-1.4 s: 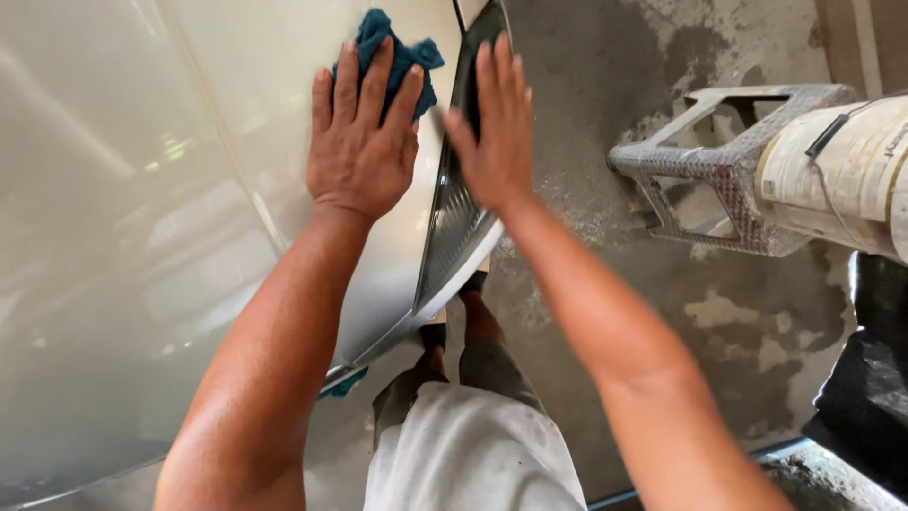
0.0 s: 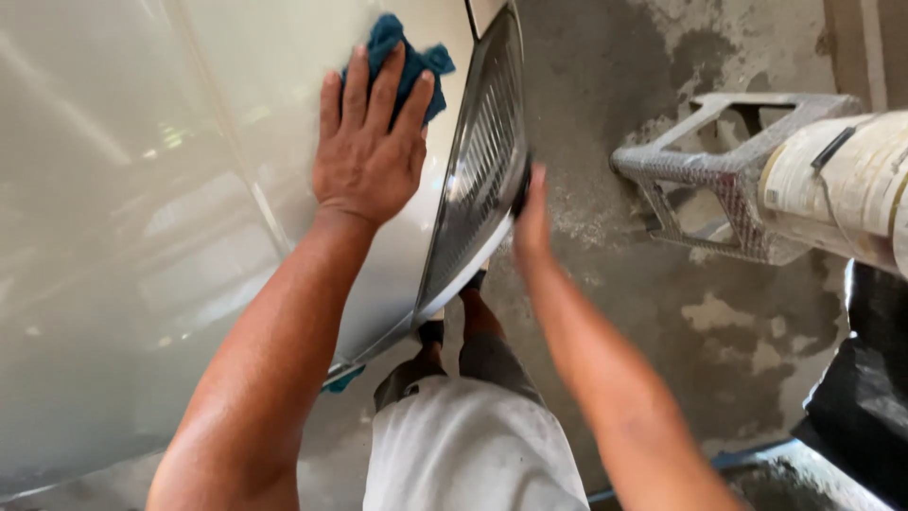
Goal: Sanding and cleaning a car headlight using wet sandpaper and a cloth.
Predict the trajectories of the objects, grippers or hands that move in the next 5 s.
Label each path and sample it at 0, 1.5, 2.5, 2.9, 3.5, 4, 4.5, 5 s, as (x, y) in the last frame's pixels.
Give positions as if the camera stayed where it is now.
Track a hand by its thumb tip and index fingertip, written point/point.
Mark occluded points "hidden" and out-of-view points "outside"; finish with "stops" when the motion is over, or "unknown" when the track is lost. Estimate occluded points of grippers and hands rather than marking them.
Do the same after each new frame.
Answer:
blue cloth: (402, 65) (401, 65) (498, 177) (531, 66) (496, 231) (514, 216) (475, 228) (444, 314)
dark gray sandpaper: (522, 190) (513, 137) (529, 266) (588, 285) (584, 283) (582, 281) (553, 325) (559, 361)
left hand: (418, 134)/(427, 74) (418, 135)/(424, 74) (481, 241)/(504, 197) (534, 137)/(539, 90) (461, 279)/(488, 249) (476, 269)/(506, 235) (443, 277)/(477, 245) (423, 349)/(421, 327)
right hand: (542, 173)/(517, 155) (476, 168)/(521, 126) (545, 273)/(540, 239) (599, 294)/(596, 262) (594, 292)/(591, 259) (590, 291)/(589, 257) (562, 337)/(561, 300) (568, 375)/(569, 338)

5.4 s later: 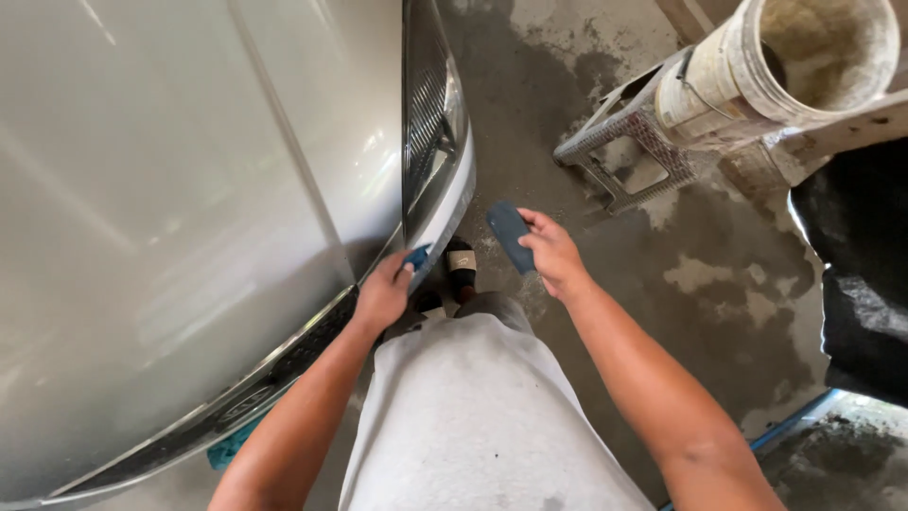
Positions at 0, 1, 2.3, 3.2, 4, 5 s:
blue cloth: (417, 258) (524, 244) (880, 156) outside (797, 47) (821, 46)
dark gray sandpaper: (511, 236) (615, 253) outside (812, 14) (801, 37) (805, 30)
left hand: (411, 267)/(412, 252) (520, 234)/(516, 232) outside (814, 7)/(810, 16) (798, 48)/(792, 45) (802, 45)/(795, 39)
right hand: (523, 239)/(515, 212) (625, 257)/(621, 239) (863, 175)/(869, 145) outside (808, 86)/(796, 74) (842, 52)/(831, 55)

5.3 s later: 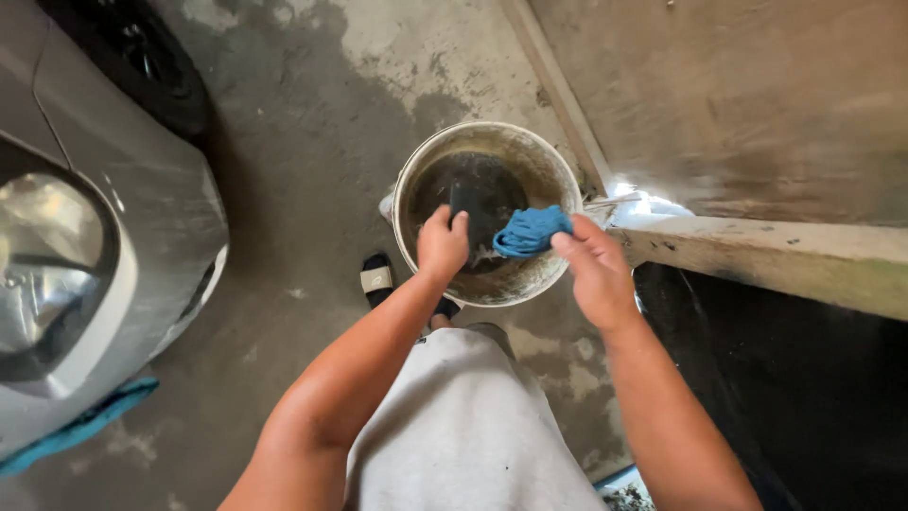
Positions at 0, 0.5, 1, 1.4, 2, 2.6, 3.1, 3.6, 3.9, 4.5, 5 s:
blue cloth: (532, 231) (523, 226) (520, 222) (543, 198) (515, 204) (454, 230) (385, 270) (180, 381) (125, 364) outside outside
dark gray sandpaper: (467, 210) (474, 232) (453, 225) (456, 227) (463, 230) (420, 242) (346, 311) (188, 389) (128, 398) (24, 386) (85, 406)
left hand: (466, 216)/(463, 216) (477, 225)/(470, 234) (456, 219)/(452, 221) (518, 227)/(522, 230) (467, 221)/(456, 230) (420, 236)/(420, 241) (342, 307)/(351, 301) (180, 385)/(189, 371) (118, 396)/(131, 387) (10, 382)/(25, 374) (81, 410)/(85, 402)
right hand: (556, 237)/(537, 225) (541, 196)/(550, 214) (551, 212)/(545, 202) (530, 199)/(537, 185) (517, 186)/(527, 174) (439, 199)/(447, 212) (370, 244)/(375, 237) (160, 378)/(151, 361) (96, 342)/(100, 337) outside (76, 327)/(64, 337)

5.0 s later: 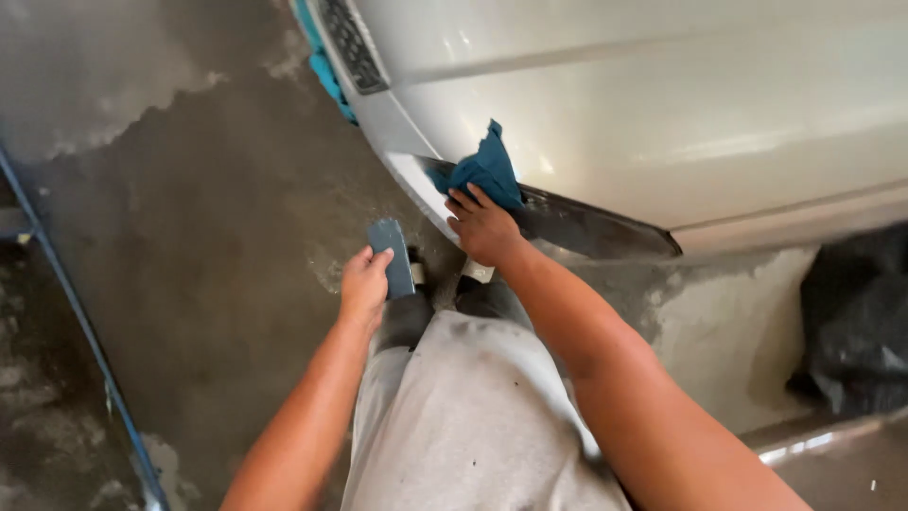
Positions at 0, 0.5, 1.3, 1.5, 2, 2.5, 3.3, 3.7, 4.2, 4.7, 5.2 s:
blue cloth: (485, 170) (550, 216) (477, 132) (472, 112) (489, 119) (484, 128) (491, 128) (489, 126) (504, 137) stops
dark gray sandpaper: (392, 257) (411, 266) (477, 245) (494, 210) (450, 174) (438, 168) hidden hidden (494, 210) (482, 196) (465, 182)
left hand: (389, 255)/(394, 254) (411, 262)/(404, 261) (487, 255)/(466, 243) (513, 220)/(485, 213) (481, 170)/(442, 180) (465, 171)/(438, 178) (569, 207)/(517, 200) (568, 228)/(509, 230) (553, 216)/(495, 218) (532, 205)/(477, 203) (504, 185)/(456, 189)
right hand: (462, 243)/(452, 218) (557, 260)/(535, 242) (526, 168)/(502, 159) (500, 159)/(476, 126) (510, 158)/(518, 143) (505, 149)/(499, 133) (516, 136)/(493, 135) (516, 135)/(495, 133) (501, 155)/(519, 141) (507, 151)/(517, 140) (516, 149)/(519, 140)

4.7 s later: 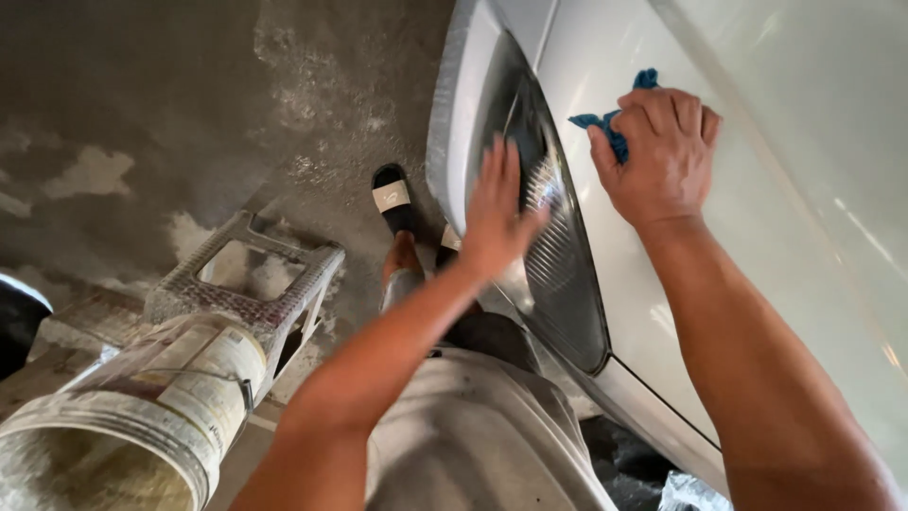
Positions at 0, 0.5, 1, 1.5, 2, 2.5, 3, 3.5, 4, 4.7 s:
dark gray sandpaper: (521, 142) (520, 110) (502, 88) (498, 106) (518, 117) (531, 104) (523, 91) (523, 77) (546, 115) (525, 126)
left hand: (549, 204)/(506, 142) (548, 158)/(503, 106) (522, 118)/(488, 89) (519, 128)/(479, 105) (554, 175)/(506, 114) (557, 151)/(514, 100) (547, 121)/(506, 83) (553, 115)/(505, 74) (565, 173)/(528, 113) (546, 173)/(509, 125)

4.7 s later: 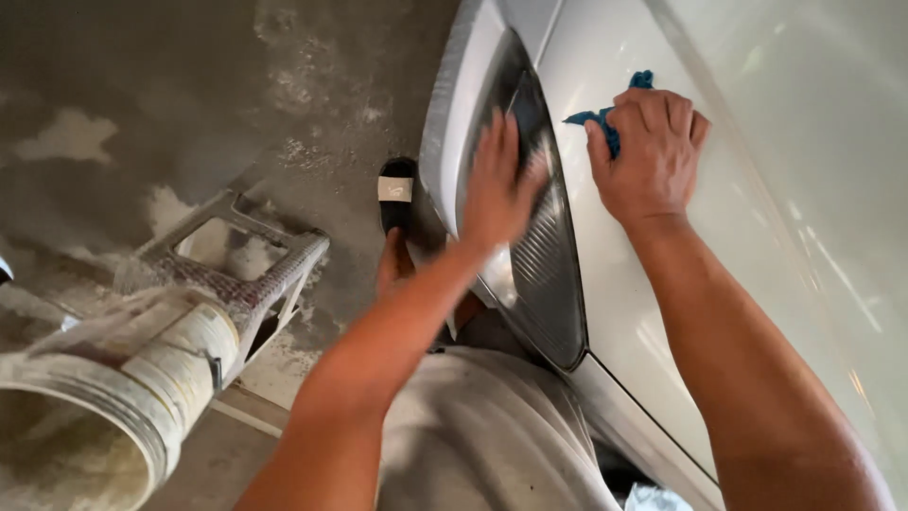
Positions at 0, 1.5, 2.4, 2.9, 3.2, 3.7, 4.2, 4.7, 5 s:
dark gray sandpaper: (522, 119) (510, 239) (536, 242) (536, 275) (535, 242) (539, 259) (549, 274) (559, 270) (530, 124)
left hand: (539, 166)/(507, 117) (578, 337)/(546, 266) (537, 271)/(521, 233) (536, 291)/(531, 274) (535, 258)/(523, 220) (559, 327)/(537, 272) (573, 334)/(541, 274) (568, 344)/(548, 279) (568, 187)/(528, 132)
right hand: (593, 130)/(610, 131) (621, 147)/(621, 114) stops

